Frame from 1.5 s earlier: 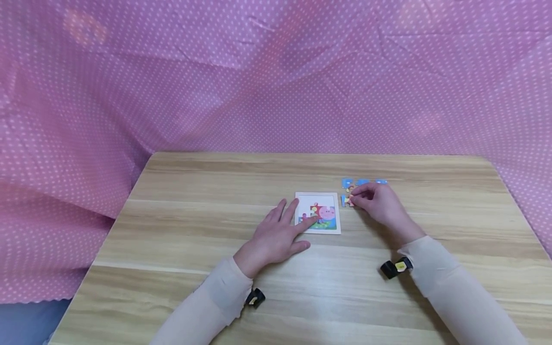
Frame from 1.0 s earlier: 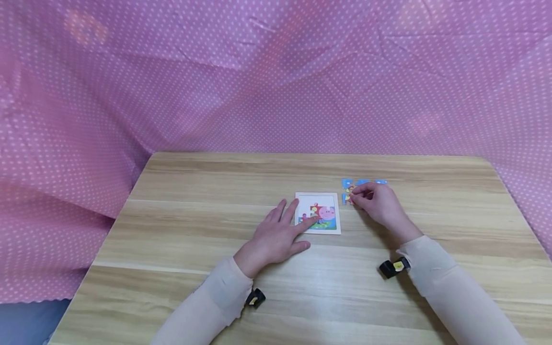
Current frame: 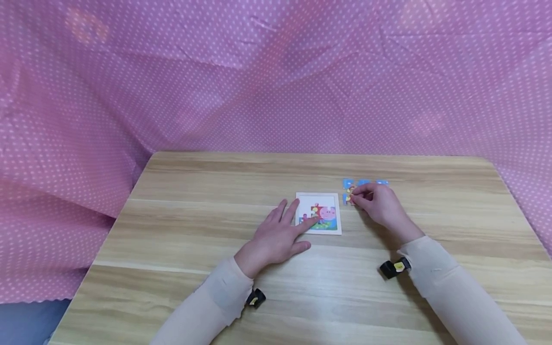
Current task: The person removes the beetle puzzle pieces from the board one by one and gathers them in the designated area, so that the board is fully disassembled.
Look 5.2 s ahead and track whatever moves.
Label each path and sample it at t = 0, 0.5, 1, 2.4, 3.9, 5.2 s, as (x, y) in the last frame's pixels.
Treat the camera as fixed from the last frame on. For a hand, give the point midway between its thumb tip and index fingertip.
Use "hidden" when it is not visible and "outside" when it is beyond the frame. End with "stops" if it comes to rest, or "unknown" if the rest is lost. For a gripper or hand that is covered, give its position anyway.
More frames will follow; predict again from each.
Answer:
right hand: (348, 197) (347, 198) (347, 197) (321, 201) (313, 203) (313, 199)

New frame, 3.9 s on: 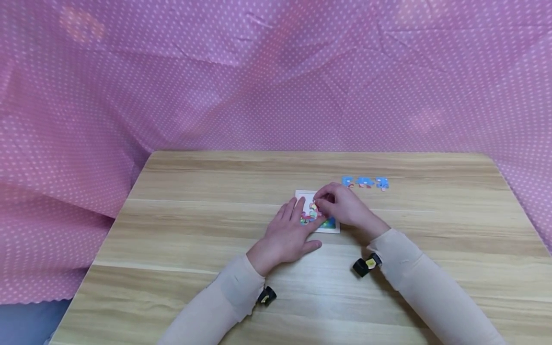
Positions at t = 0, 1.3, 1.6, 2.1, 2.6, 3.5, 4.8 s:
red and yellow puzzle piece: (315, 208) (315, 205) (317, 204) (322, 203) (331, 202) (354, 201) (365, 198)
right hand: (312, 201) (312, 197) (313, 195) (319, 194) (327, 193) (351, 192) (362, 189)

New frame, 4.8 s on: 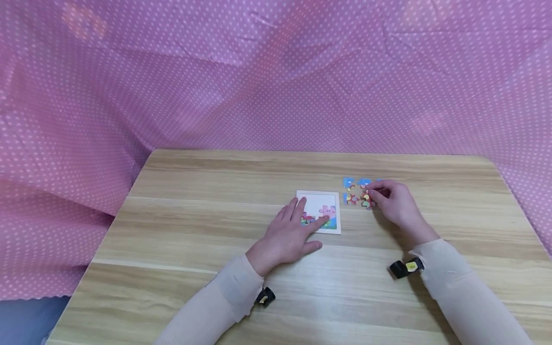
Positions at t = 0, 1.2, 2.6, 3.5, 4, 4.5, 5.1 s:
right hand: (363, 190) (360, 197) (323, 207) stops

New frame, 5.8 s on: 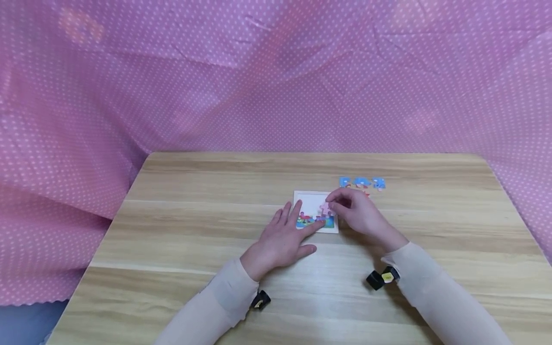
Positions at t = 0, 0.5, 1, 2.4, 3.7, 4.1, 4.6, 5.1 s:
pink puzzle piece: (325, 209) (343, 206) (357, 205) (380, 199) stops
right hand: (324, 204) (339, 201) (352, 200) (376, 193) (373, 196) (371, 192) (349, 199) (325, 202)

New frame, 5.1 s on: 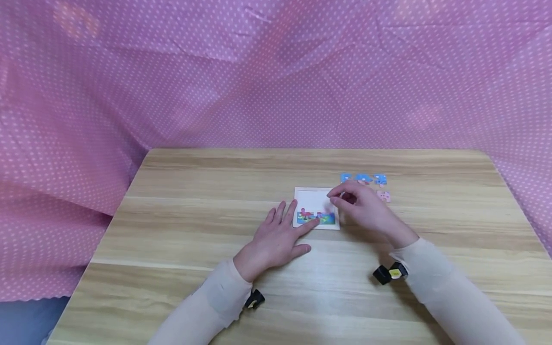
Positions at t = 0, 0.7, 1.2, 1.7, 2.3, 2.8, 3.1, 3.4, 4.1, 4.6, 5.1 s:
blue-green corner puzzle piece with pink tab: (303, 217) (303, 217) (303, 217) (302, 216) (304, 216) (304, 217) (303, 217) (309, 211) (327, 207) (342, 211) (349, 213)
right hand: (326, 199) (306, 203) (305, 205) (300, 210) (301, 209) (300, 209) (300, 210) (305, 200) (322, 199) (338, 203) (343, 204)

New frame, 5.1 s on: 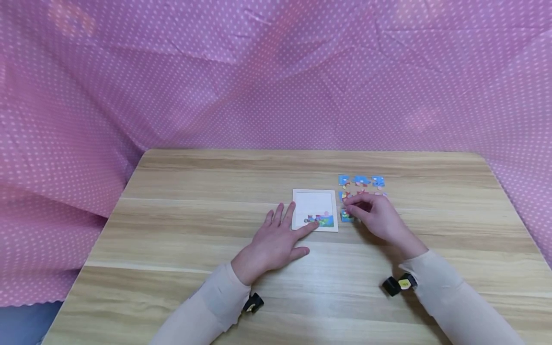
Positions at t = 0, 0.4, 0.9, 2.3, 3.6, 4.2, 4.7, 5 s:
green and blue edge puzzle piece: (313, 218) (313, 218) (313, 218) (313, 218) (313, 221) (315, 218) (320, 214) (329, 213)
right hand: (341, 206) (342, 206) (339, 213) (312, 211) (308, 215) (310, 212) (314, 206) (325, 205)

